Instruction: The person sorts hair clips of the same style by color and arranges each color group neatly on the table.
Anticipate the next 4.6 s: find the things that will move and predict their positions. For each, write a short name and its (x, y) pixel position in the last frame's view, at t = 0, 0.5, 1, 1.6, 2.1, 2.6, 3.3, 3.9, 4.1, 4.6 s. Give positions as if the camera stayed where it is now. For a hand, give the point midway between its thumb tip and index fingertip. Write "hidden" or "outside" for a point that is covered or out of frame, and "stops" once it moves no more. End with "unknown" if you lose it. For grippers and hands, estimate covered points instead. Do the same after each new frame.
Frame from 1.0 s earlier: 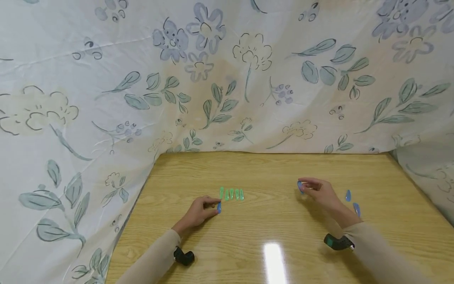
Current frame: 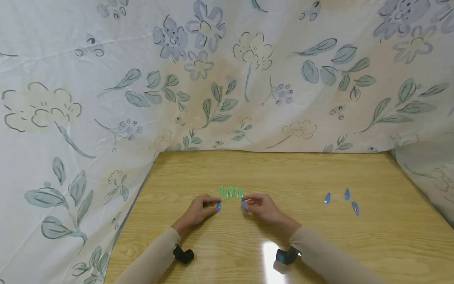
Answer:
blue snap hair clip: (245, 206) (228, 207) stops
right hand: (246, 205) (229, 206) (225, 210) (225, 206) (225, 206) (227, 203) (239, 203) (266, 199) (277, 197) (304, 193)

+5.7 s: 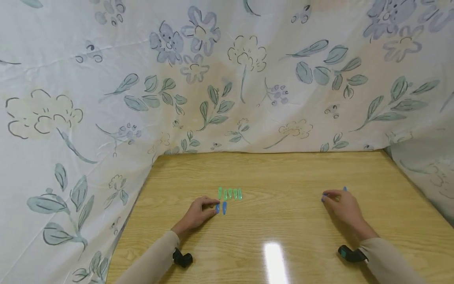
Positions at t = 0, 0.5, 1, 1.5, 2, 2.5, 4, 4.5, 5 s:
blue snap hair clip: (324, 197) (319, 197) (291, 201) (262, 206) (250, 207) (237, 210) (231, 209) stops
right hand: (325, 195) (320, 197) (291, 200) (263, 206) (251, 207) (237, 211) (231, 211) stops

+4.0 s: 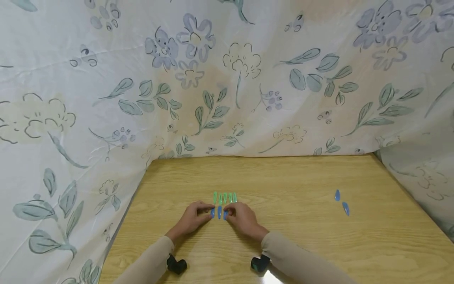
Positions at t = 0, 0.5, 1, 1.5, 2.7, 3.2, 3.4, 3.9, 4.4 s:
right hand: (225, 215) (225, 216) (226, 216) (230, 213) (282, 208) (311, 197) (322, 192) (338, 187) (339, 196)

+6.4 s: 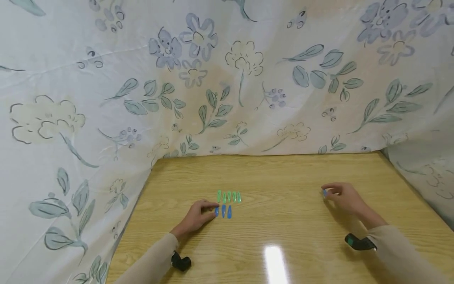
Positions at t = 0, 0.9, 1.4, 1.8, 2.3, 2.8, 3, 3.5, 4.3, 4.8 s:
blue snap hair clip: (325, 192) (284, 198) (267, 204) (257, 208) (245, 209) (236, 211) stops
right hand: (326, 192) (286, 197) (269, 203) (259, 208) (247, 210) (238, 212) (237, 213) (236, 213) (236, 213) (245, 205)

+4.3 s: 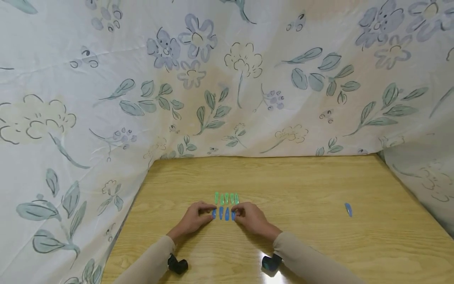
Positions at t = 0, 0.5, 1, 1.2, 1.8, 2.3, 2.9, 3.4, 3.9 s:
right hand: (235, 215) (244, 207) (266, 202) (279, 200) (316, 195) (337, 196) (351, 202) (347, 209) (350, 208)

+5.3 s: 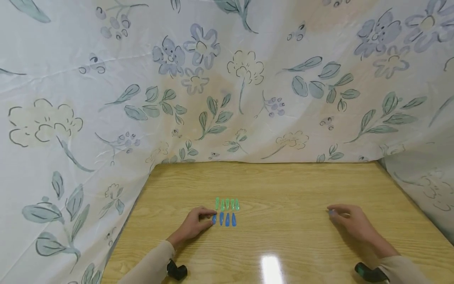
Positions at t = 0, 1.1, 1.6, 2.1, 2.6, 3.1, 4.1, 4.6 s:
blue snap hair clip: (331, 212) (297, 208) (284, 208) (266, 210) (248, 213) (241, 214) stops
right hand: (331, 212) (297, 205) (284, 205) (267, 208) (249, 212) (241, 214) (238, 218) (239, 218)

